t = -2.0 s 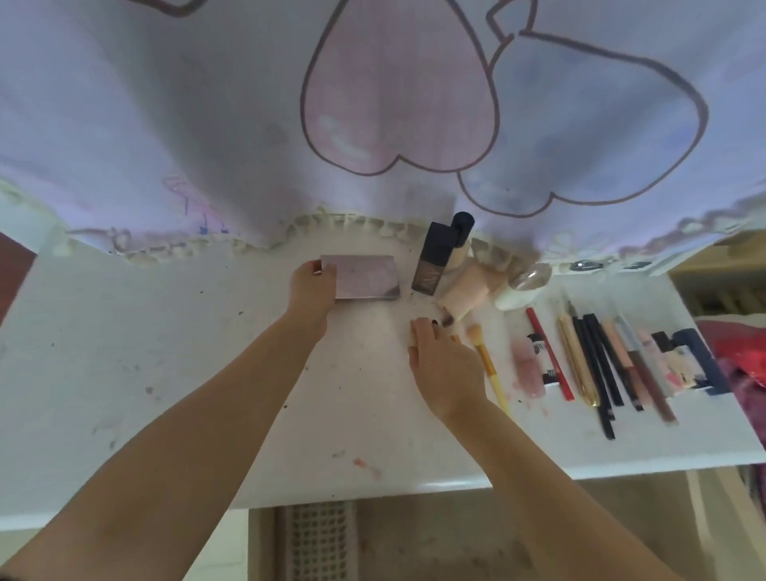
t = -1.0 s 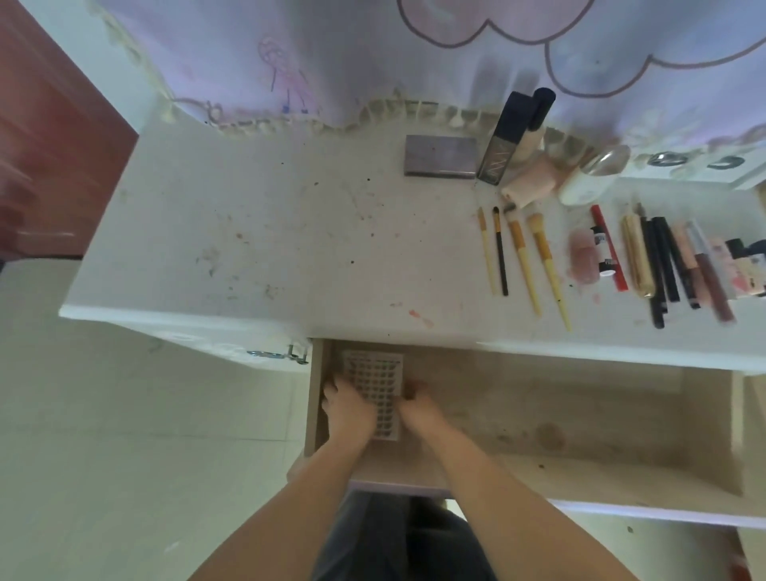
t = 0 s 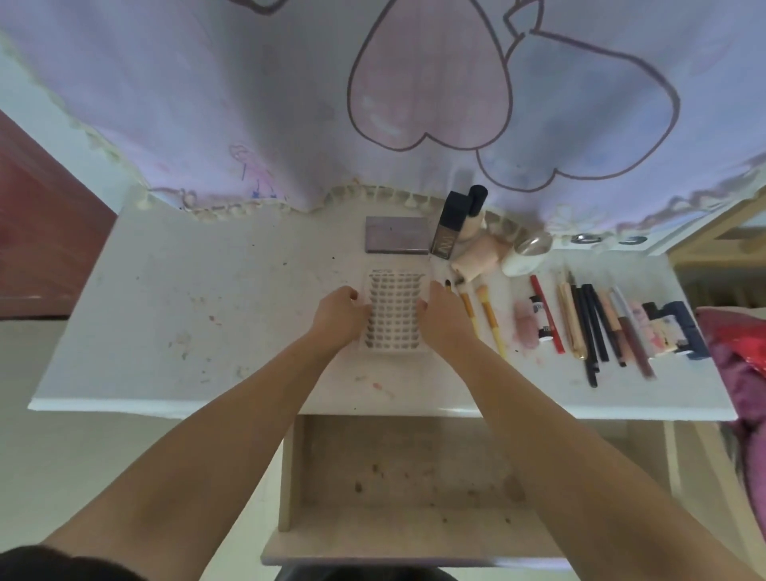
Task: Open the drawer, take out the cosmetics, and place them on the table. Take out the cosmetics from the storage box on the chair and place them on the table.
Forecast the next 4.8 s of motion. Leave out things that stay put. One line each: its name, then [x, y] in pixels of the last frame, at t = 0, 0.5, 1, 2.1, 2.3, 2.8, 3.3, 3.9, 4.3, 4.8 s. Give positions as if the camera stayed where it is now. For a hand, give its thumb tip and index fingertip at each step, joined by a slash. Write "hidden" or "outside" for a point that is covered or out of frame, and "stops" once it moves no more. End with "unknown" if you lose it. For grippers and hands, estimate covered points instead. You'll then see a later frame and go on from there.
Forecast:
wooden drawer with lilac front: [467, 491] [467, 491] [484, 483] [482, 470] [480, 443] [477, 422] [563, 431] [563, 431] [563, 431] hidden
left hand: [369, 302]/[357, 299] [383, 308]/[358, 299] [391, 551]/outside [380, 528]/[367, 522] [380, 494]/[365, 474] [390, 438]/[401, 433] [559, 373]/[553, 327] outside/[679, 563] outside unknown
right hand: [423, 298]/[430, 291] [439, 308]/[444, 283] [535, 540]/[529, 574] [602, 570]/[587, 544] [595, 514]/[576, 489] [575, 441]/[557, 441] [597, 384]/[599, 349] outside outside unknown

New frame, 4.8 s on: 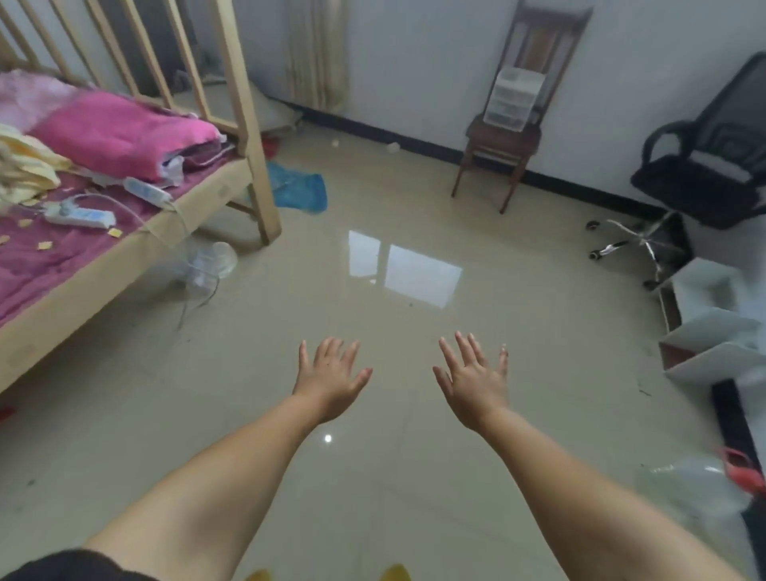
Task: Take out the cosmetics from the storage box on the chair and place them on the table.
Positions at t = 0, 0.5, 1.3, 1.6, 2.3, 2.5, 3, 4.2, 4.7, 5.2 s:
small round white cosmetic pot: hidden hidden hidden [509, 79] [509, 79] [509, 79] [509, 79] [456, 65] [460, 118] [458, 195]
pink square blush compact: hidden hidden hidden hidden [514, 65] [514, 65] [510, 75] [462, 62] [444, 106] [423, 177]
small pale square compact: hidden hidden hidden hidden hidden hidden hidden [462, 57] [447, 98] [427, 170]
left hand: [367, 365]/[354, 337] [506, 261]/[495, 239] [529, 136]/[522, 129] [529, 111]/[521, 107] [512, 61]/[508, 58] [515, 62]/[511, 58] [513, 77]/[506, 77] [461, 63]/[450, 60] [468, 112]/[455, 112] [466, 184]/[458, 192]
right hand: [437, 363]/[443, 334] [545, 272]/[551, 254] [561, 149]/[565, 143] [554, 120]/[556, 116] [535, 66]/[539, 63] [531, 64]/[532, 62] [511, 72]/[509, 73] [470, 66]/[468, 58] [454, 100]/[441, 96] [432, 167]/[417, 169]

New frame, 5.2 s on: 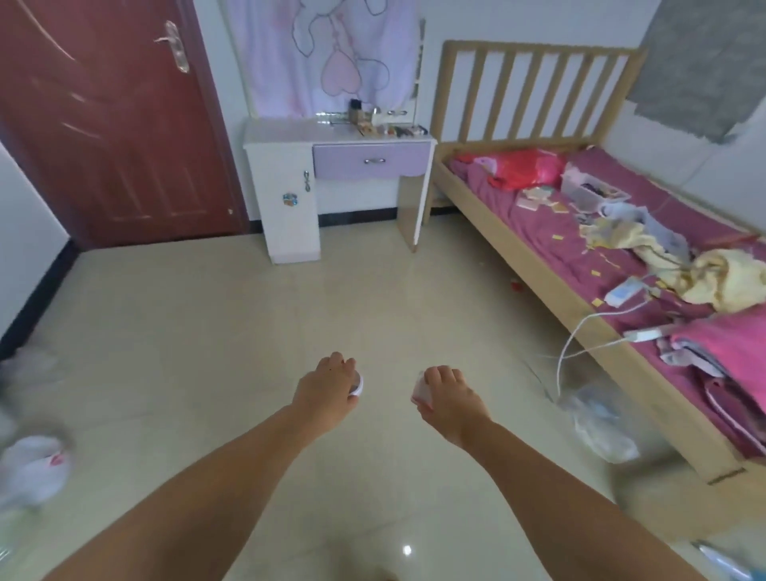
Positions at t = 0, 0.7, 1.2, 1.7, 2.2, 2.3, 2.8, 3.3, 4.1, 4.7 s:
small round white cosmetic pot: [356, 383] [252, 213] [274, 156] [283, 130] [297, 121] [299, 123] [301, 127] [300, 128] [291, 94] hidden
pink square blush compact: [421, 394] [296, 217] [303, 156] [304, 130] [307, 118] [308, 119] [309, 122] [309, 122] [309, 122] hidden
small pale square compact: [420, 387] [294, 212] [302, 153] [303, 127] [307, 116] [307, 117] [309, 120] [319, 124] hidden hidden
left hand: [353, 387]/[351, 359] [250, 212]/[248, 203] [275, 154]/[273, 148] [285, 129]/[283, 125] [298, 121]/[297, 119] [300, 123]/[299, 120] [302, 126]/[300, 121] [301, 127]/[299, 122] [320, 97]/[322, 102] [360, 159]/[376, 159]
right hand: [420, 398]/[428, 374] [292, 220]/[298, 213] [301, 156]/[306, 150] [302, 129]/[307, 127] [305, 117]/[309, 116] [306, 119]/[309, 117] [309, 120]/[310, 120] [319, 124]/[320, 124] [330, 97]/[339, 96] [349, 158]/[372, 172]

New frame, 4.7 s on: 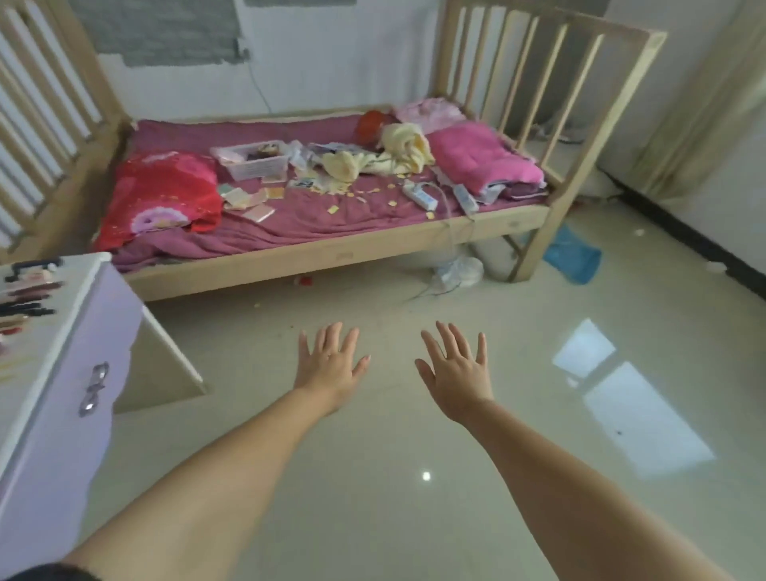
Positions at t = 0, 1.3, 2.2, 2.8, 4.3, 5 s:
left hand: [367, 352]/[354, 323] outside outside outside outside outside
right hand: [423, 359]/[425, 329] outside outside outside outside outside

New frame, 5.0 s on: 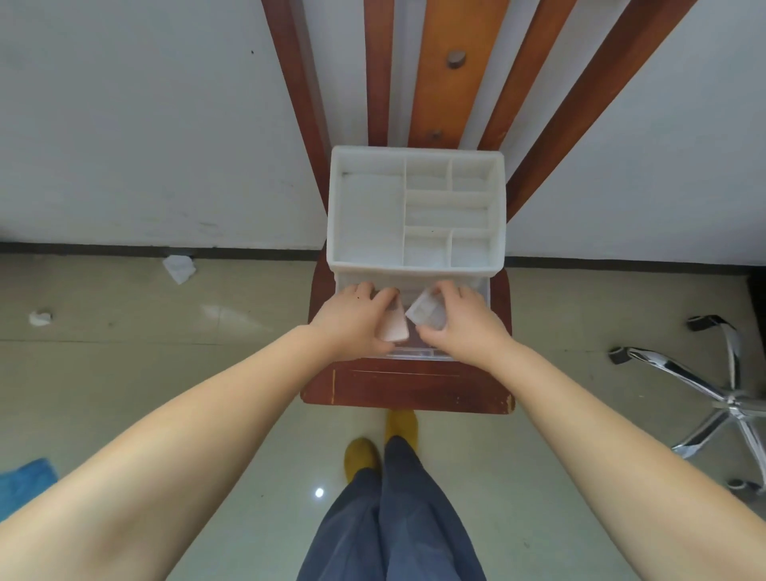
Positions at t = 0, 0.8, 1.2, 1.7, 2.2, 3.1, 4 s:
brown eyeshadow palette: [389, 321] [379, 339] [365, 331] outside hidden hidden hidden
white eyeshadow palette: [426, 310] [436, 331] [419, 325] [87, 468] outside hidden hidden
clear plastic organizer drawer: [410, 323] [411, 287] [402, 291] stops
left hand: [398, 341]/[396, 289] [398, 355]/[389, 277] [377, 362]/[360, 291] outside unknown
right hand: [417, 323]/[430, 288] [424, 341]/[434, 278] [413, 346]/[408, 276] [140, 488]/[90, 438] outside unknown

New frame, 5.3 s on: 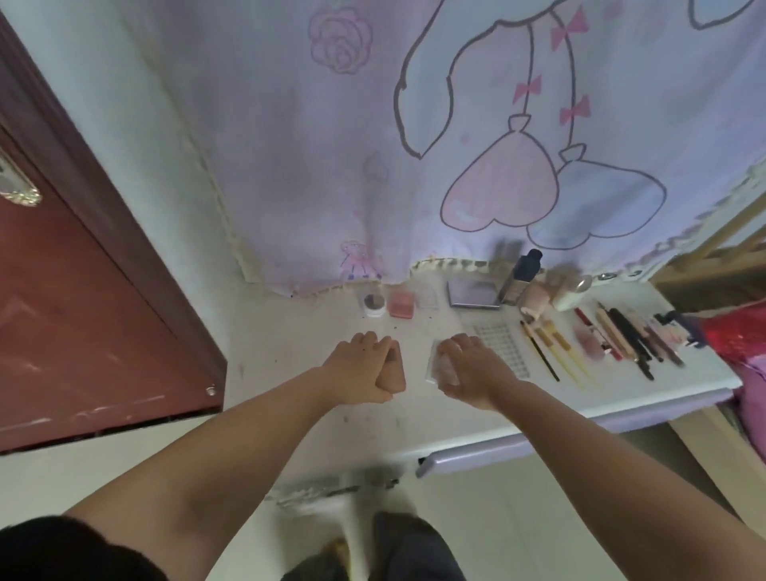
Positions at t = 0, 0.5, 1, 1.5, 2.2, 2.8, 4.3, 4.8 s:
brown eyeshadow palette: [390, 368] [406, 337] [393, 340] [393, 340] hidden hidden hidden hidden
white eyeshadow palette: [440, 364] [434, 334] [440, 331] [440, 331] hidden hidden hidden hidden
left hand: [391, 392]/[389, 341] [408, 358]/[397, 318] [433, 290]/[427, 265] [610, 451]/[605, 400] unknown
right hand: [439, 383]/[440, 346] [437, 349]/[428, 325] [448, 279]/[454, 261] [634, 473]/[666, 444] unknown

